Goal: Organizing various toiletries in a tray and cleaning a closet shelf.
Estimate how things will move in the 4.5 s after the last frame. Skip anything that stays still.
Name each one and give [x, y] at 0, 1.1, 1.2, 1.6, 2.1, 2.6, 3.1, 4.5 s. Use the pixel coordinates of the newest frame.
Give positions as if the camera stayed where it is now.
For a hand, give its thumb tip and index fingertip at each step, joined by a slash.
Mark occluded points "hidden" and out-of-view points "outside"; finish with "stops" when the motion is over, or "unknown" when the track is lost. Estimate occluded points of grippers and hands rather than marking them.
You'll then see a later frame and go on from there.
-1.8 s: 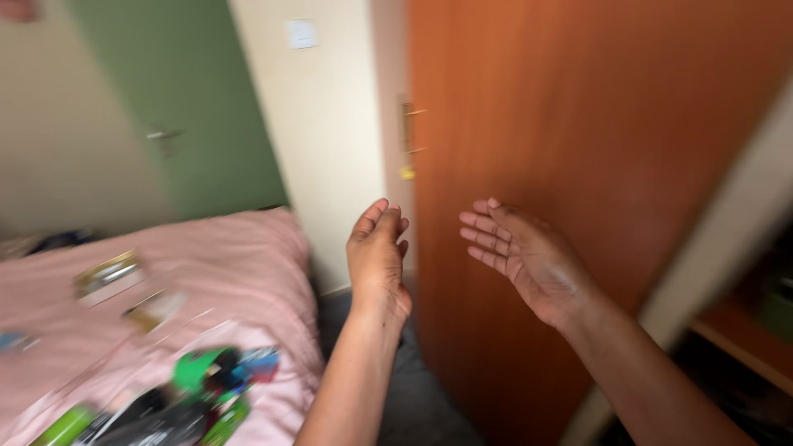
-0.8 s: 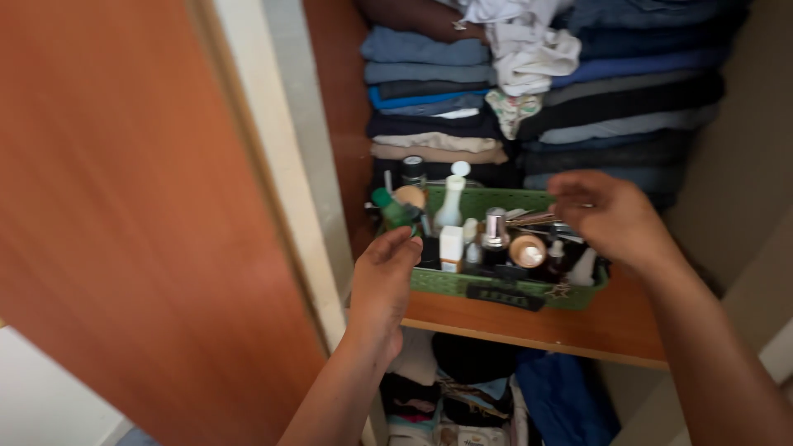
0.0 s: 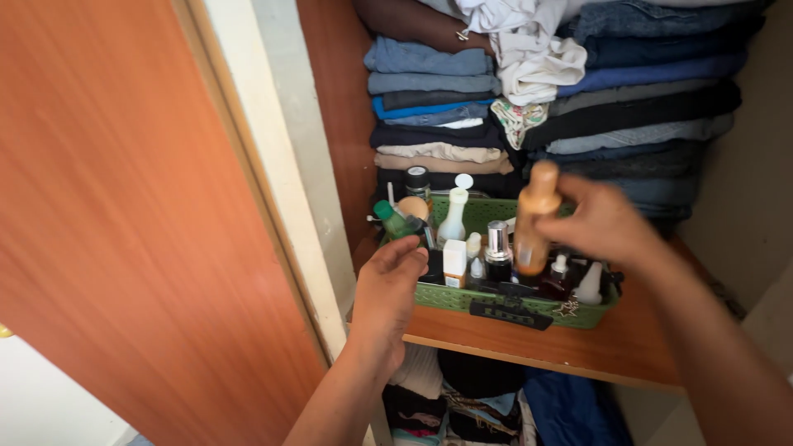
orange hair treatment bottle: [535, 223] outside outside hidden outside outside outside hidden
left hand: [422, 253]/[419, 240] outside outside outside outside outside outside [378, 322]/[371, 312]
right hand: [537, 229]/[543, 196] outside outside outside outside outside outside [562, 284]/[548, 255]

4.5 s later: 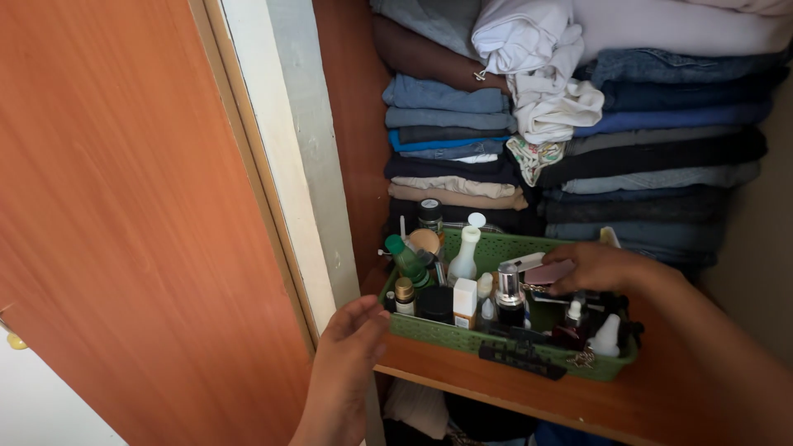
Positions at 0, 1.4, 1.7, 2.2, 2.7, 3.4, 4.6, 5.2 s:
small white folded packet: [525, 261] [525, 261] [525, 261] [535, 262] [554, 217] [367, 267] outside outside
pink phone case: [549, 271] [539, 264] [534, 267] [598, 297] stops
left hand: [382, 308]/[375, 301] [382, 308]/[378, 299] [385, 312]/[381, 304] [381, 317]/[380, 309] [387, 316]/[386, 303] [356, 279]/[370, 269] outside outside
right hand: [556, 291]/[545, 264] [539, 283]/[527, 262] [547, 288]/[532, 262] [541, 277]/[534, 258] [563, 221]/[569, 204] [404, 256]/[403, 255] outside outside

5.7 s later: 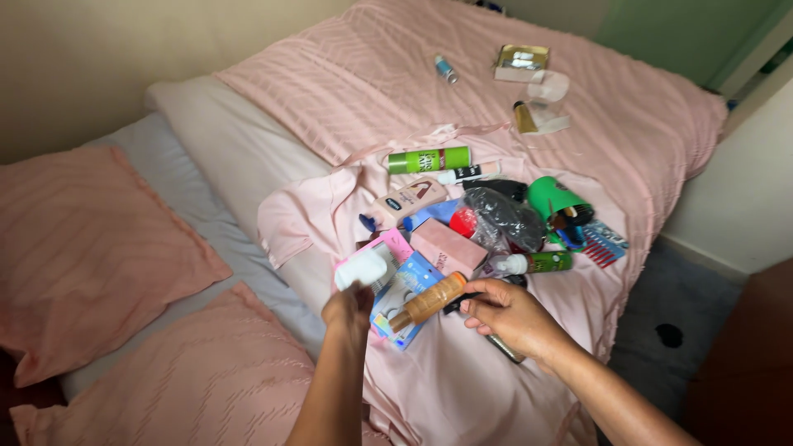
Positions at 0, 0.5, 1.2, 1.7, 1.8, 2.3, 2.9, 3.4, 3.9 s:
small white folded packet: [363, 269] [352, 244] hidden hidden hidden hidden hidden hidden hidden
left hand: [354, 282]/[354, 281] [396, 270]/[396, 269] outside unknown
right hand: [470, 305]/[464, 291] [483, 299]/[478, 289] outside unknown

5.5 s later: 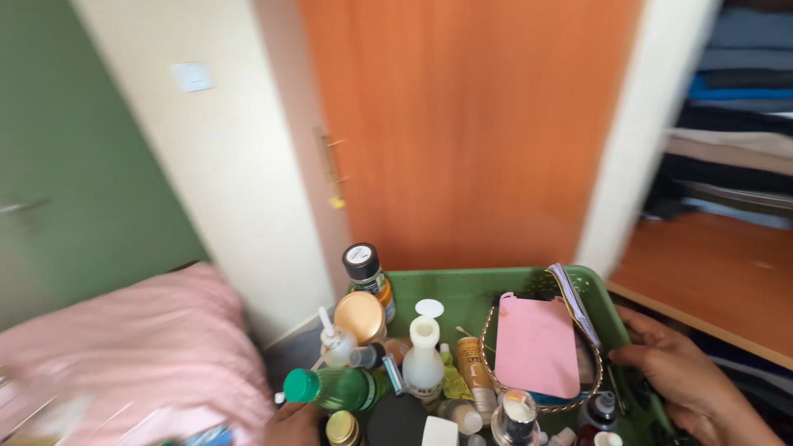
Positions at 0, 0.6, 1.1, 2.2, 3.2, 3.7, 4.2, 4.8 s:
green plastic tray of toiletries: [465, 365] [348, 379] [271, 363] [193, 378] [203, 401] stops
white wet wipe: hidden [110, 365] [110, 365] [110, 365] [110, 365] [110, 365] [101, 373] [106, 327]
right hand: [612, 352]/[596, 315] [443, 309]/[425, 280] [349, 287]/[331, 267] [244, 316]/[229, 302] [219, 309]/[214, 305] [135, 379]/[137, 379] [128, 376]/[132, 380] [123, 312]/[123, 315]

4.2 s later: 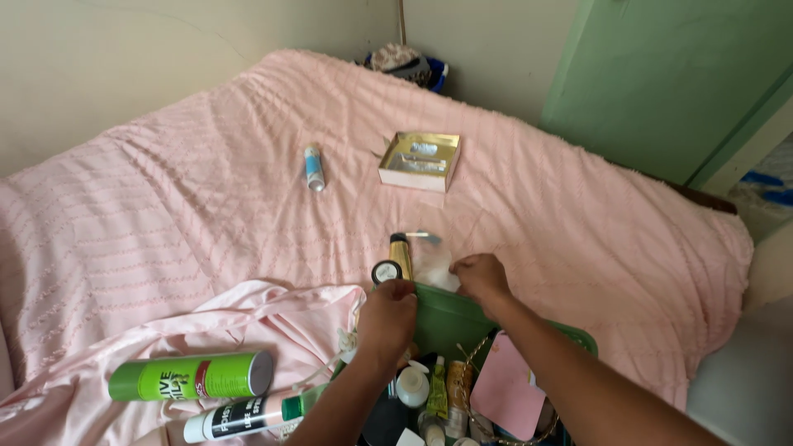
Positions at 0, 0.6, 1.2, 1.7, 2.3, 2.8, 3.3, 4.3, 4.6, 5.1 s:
white wet wipe: [436, 273] [529, 332] hidden hidden hidden hidden hidden hidden hidden hidden
left hand: [409, 297]/[409, 287] [483, 281]/[475, 249] unknown
right hand: [451, 266]/[450, 272] [536, 231]/[531, 233] unknown

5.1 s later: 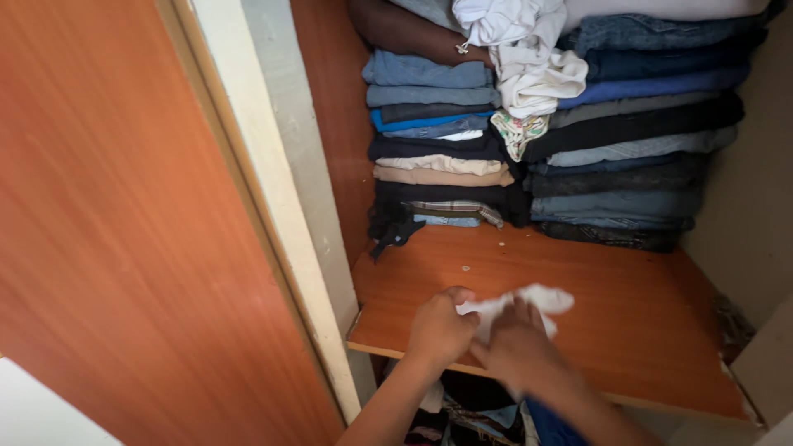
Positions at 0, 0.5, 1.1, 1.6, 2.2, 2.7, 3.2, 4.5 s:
white wet wipe: [518, 308] [680, 276] [526, 253] [448, 272] [444, 241] [400, 254] [405, 279] [510, 354]
left hand: [474, 317]/[468, 298] [478, 323]/[470, 303] [440, 324]/[435, 307] [416, 276]/[410, 261] [391, 269]/[379, 242] [384, 269]/[385, 254] [393, 282]/[394, 268] [420, 380]/[423, 361]
right hand: [472, 337]/[509, 329] [524, 365]/[549, 349] [479, 269]/[505, 252] [436, 301]/[431, 280] [434, 272]/[429, 267] [375, 289]/[374, 270] [366, 331]/[371, 330] [491, 372]/[495, 351]

